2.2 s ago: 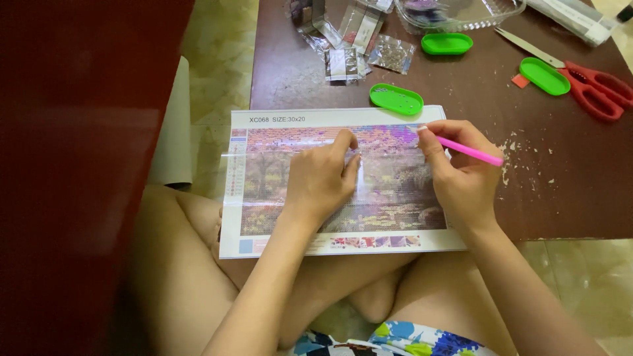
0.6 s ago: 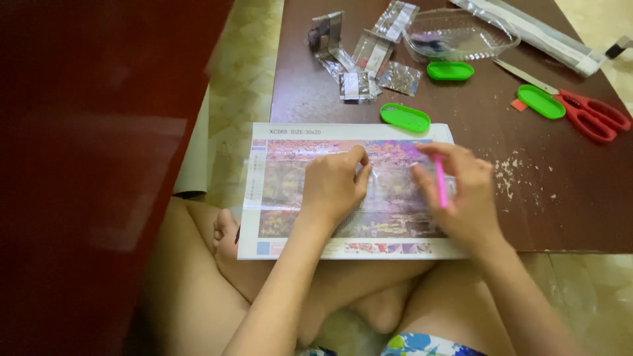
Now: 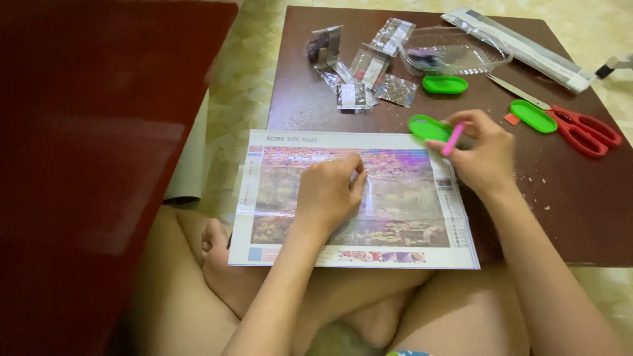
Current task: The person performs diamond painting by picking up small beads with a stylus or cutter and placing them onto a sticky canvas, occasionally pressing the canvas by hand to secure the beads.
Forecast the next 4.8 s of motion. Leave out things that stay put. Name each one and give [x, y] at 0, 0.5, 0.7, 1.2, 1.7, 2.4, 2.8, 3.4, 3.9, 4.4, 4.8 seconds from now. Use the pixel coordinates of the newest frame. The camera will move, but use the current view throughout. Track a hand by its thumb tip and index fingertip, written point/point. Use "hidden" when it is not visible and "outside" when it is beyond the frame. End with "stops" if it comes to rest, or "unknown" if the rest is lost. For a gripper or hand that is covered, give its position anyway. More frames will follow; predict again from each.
pink stylus pen: [453, 138] [453, 171] [411, 171] [411, 179] [452, 162] [418, 126] [416, 126] [424, 123] [471, 159] [471, 170] [493, 176]
green bead tray: [432, 130] [460, 145] [472, 151] stops
left hand: [360, 177]/[358, 175] [361, 174]/[358, 175] [361, 173]/[360, 175] [357, 170]/[354, 158] [357, 176]/[367, 146] [358, 177]/[368, 153] [358, 177]/[368, 154] [359, 173]/[369, 152] [357, 174]/[367, 152] [381, 218]/[376, 171] [375, 225]/[373, 173]
right hand: [428, 146]/[449, 122] [435, 164]/[449, 141] [386, 181]/[406, 149] [383, 182]/[399, 162] [419, 141]/[412, 133] [389, 126]/[389, 146] [387, 128]/[389, 146] [394, 123]/[393, 142] [446, 149]/[435, 164] [444, 161]/[433, 176] [462, 161]/[449, 175]

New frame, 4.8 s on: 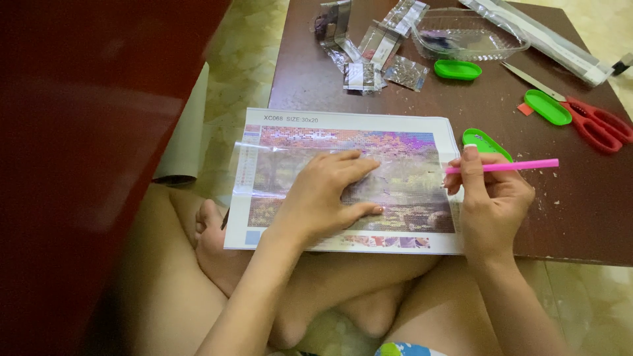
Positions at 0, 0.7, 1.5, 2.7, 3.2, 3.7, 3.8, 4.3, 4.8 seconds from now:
pink stylus pen: [500, 167] [508, 184] [452, 171] [502, 155] [493, 132] [485, 135] [484, 135] [477, 137] [476, 137]
left hand: [377, 214]/[377, 160] [361, 155]/[369, 141] [369, 150]/[389, 147] [368, 161]/[388, 146] [363, 169]/[382, 162] stops
right hand: [469, 151]/[455, 166] [463, 173]/[454, 180] [416, 158]/[413, 170] [466, 143]/[460, 156] [465, 124]/[461, 137] [456, 128]/[455, 139] [454, 129]/[453, 139] [446, 133]/[447, 139] [445, 133]/[446, 140]

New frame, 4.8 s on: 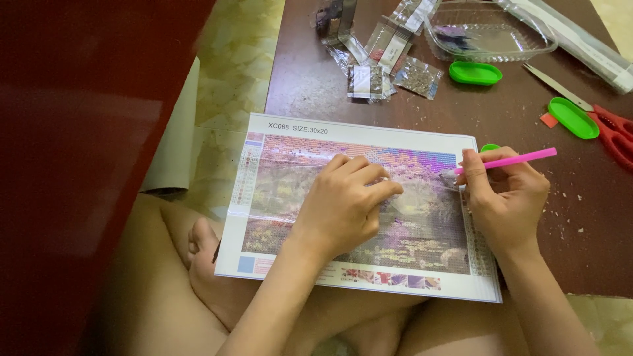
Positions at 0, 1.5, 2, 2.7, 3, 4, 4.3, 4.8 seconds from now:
pink stylus pen: [504, 162] [466, 223] [465, 223] [497, 221] [550, 184] [531, 166] [530, 168] [524, 170]
right hand: [468, 155]/[468, 162] [429, 213]/[425, 227] [425, 213]/[423, 226] [455, 210]/[451, 215] [512, 165]/[509, 180] [498, 155]/[493, 169] [496, 156]/[492, 170] [490, 161]/[486, 175]

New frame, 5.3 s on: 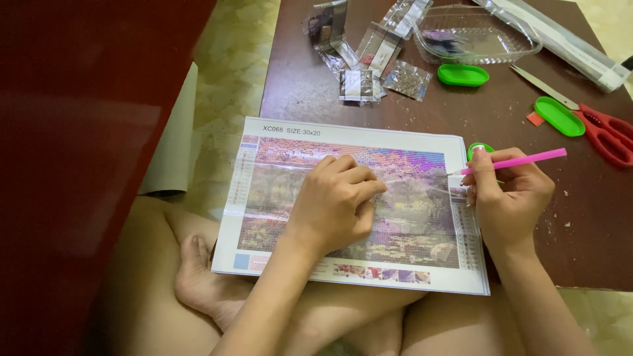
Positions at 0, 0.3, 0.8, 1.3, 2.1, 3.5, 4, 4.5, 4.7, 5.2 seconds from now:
pink stylus pen: [512, 162] [502, 163] [475, 166] [470, 167] [465, 166] [467, 167] [461, 168] [451, 191] [444, 198] [446, 198]
left hand: [366, 195]/[381, 190] [364, 196]/[380, 189] [364, 197]/[379, 190] [364, 197]/[379, 190] [364, 197]/[378, 192] [364, 198]/[378, 191] [364, 196]/[378, 192] [366, 195]/[380, 191] [366, 197]/[378, 191] [366, 195]/[373, 202]
right hand: [478, 153]/[476, 166] [466, 154]/[465, 162] [439, 157]/[442, 164] [436, 159]/[437, 167] [432, 160]/[433, 167] [431, 159]/[433, 168] [425, 163]/[427, 168] [423, 168]/[419, 161] [418, 180]/[416, 173] [420, 177]/[415, 182]

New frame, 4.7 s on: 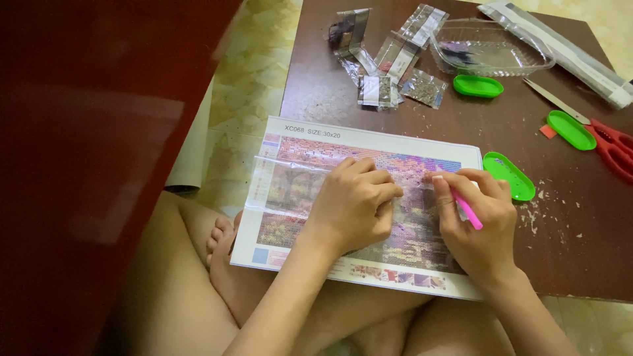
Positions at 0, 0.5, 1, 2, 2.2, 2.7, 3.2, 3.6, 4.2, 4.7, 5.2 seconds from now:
pink stylus pen: [462, 203] [464, 203] [555, 218] [473, 221] [474, 221] [486, 227] [522, 197] [501, 189] [492, 188] [487, 190] [512, 191]
clear plastic film strip: [366, 198] [366, 198] [375, 208] [377, 213] [378, 213] [375, 210] [367, 204] stops
left hand: [385, 198]/[397, 193] [385, 197]/[391, 204] [404, 198]/[400, 196] [402, 187]/[399, 190] [402, 188]/[400, 189] [400, 189]/[402, 190] [392, 207]/[402, 204] [388, 208]/[399, 206] [387, 209]/[396, 210] [387, 210]/[395, 210] [391, 206]/[397, 206]
right hand: [436, 184]/[435, 177] [438, 181]/[433, 186] [512, 198]/[500, 187] [439, 210]/[438, 218] [438, 211]/[437, 220] [451, 218]/[448, 221] [484, 182]/[479, 185] [470, 178]/[468, 181] [461, 179]/[460, 182] [456, 181]/[457, 185] [476, 176]/[476, 181]

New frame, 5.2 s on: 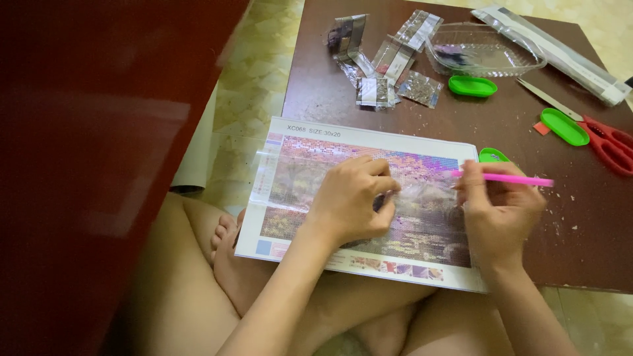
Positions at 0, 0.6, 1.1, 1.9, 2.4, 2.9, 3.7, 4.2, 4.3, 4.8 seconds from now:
pink stylus pen: [501, 178] [461, 210] [463, 204] [533, 190] [494, 180] [484, 180] [489, 181] [477, 181] stops
left hand: [388, 195]/[393, 195] [395, 180]/[408, 174] [394, 179]/[411, 176] [387, 188]/[409, 186] [388, 195]/[406, 199] [389, 195]/[405, 201] [387, 198]/[405, 201] stops
right hand: [468, 165]/[467, 170] [428, 202]/[425, 209] [431, 193]/[426, 205] [499, 176]/[497, 185] [464, 170]/[463, 175] [454, 174]/[453, 178] [459, 172]/[457, 178] [448, 174]/[448, 179] stops

